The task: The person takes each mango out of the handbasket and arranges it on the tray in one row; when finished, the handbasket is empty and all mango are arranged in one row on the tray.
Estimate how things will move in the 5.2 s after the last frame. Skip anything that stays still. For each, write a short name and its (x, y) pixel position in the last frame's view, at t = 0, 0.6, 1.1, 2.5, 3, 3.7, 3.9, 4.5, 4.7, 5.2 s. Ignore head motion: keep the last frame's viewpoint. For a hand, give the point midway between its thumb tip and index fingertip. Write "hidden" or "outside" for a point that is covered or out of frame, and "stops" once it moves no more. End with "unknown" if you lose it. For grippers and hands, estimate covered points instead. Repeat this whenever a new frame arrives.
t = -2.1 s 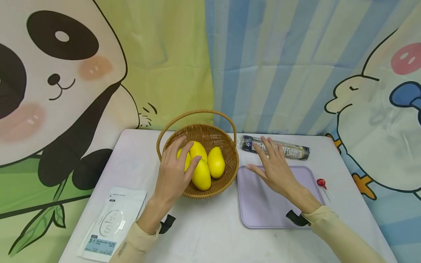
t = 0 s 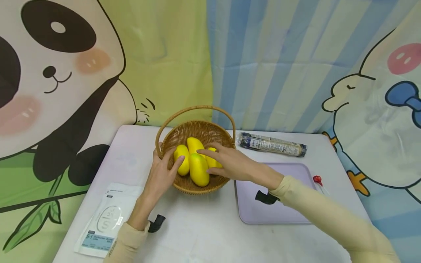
yellow mango: (199, 170) (198, 170) (197, 167) (231, 151) (254, 156) (251, 174) (250, 177) (247, 180) stops
right hand: (200, 163) (193, 168) (192, 171) (226, 155) (249, 158) (247, 174) (246, 176) (243, 179) stops

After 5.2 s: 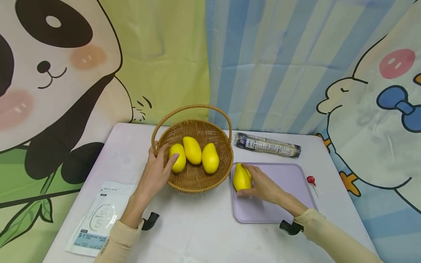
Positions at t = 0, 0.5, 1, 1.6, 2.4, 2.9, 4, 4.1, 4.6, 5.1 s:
yellow mango: (210, 159) (210, 159) (210, 159) (210, 159) (209, 161) (210, 161) (209, 160) (209, 158) (213, 149) (248, 149)
right hand: (238, 178) (243, 170) (234, 151) (206, 140) (200, 154) (200, 156) (201, 157) (201, 157) (205, 148) (241, 150)

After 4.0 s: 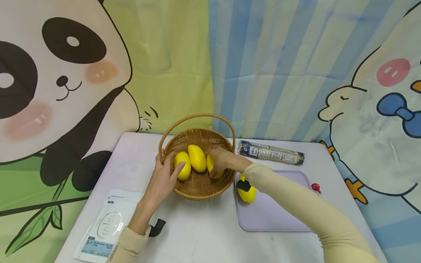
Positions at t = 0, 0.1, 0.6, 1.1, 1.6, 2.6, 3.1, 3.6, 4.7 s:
yellow mango: (214, 166) (214, 164) (217, 155) (251, 154) (269, 165) (264, 184) (263, 185) (265, 185) (260, 188)
right hand: (206, 164) (206, 163) (210, 154) (245, 155) (265, 165) (261, 182) (260, 183) (262, 183) (254, 160)

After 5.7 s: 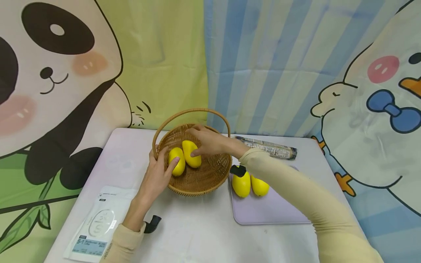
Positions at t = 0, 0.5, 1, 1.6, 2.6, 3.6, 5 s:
yellow mango: (191, 154) (191, 154) (191, 154) (190, 153) (197, 148) (235, 152) (282, 174)
right hand: (186, 143) (186, 147) (185, 152) (184, 152) (190, 148) (230, 154) (278, 172)

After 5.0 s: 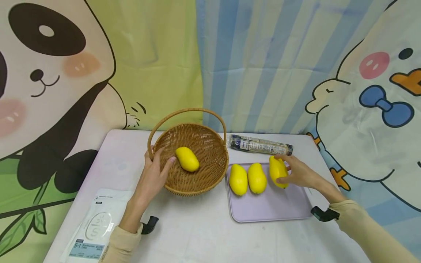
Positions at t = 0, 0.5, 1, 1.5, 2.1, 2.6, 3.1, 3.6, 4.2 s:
right hand: (274, 170) (271, 172) (269, 174) (268, 174) (271, 169) (264, 152) (228, 149) (195, 147) (179, 151)

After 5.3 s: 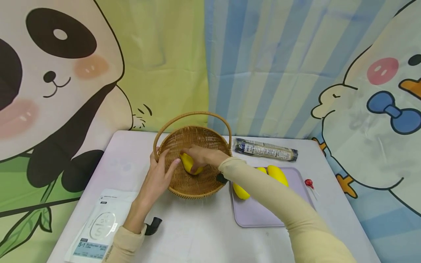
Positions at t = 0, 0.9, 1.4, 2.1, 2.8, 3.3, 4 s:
yellow mango: (191, 163) (191, 161) (215, 158) (278, 148) (300, 165) (298, 174) (297, 177)
right hand: (183, 164) (185, 161) (210, 161) (277, 150) (297, 164) (295, 173) (294, 176)

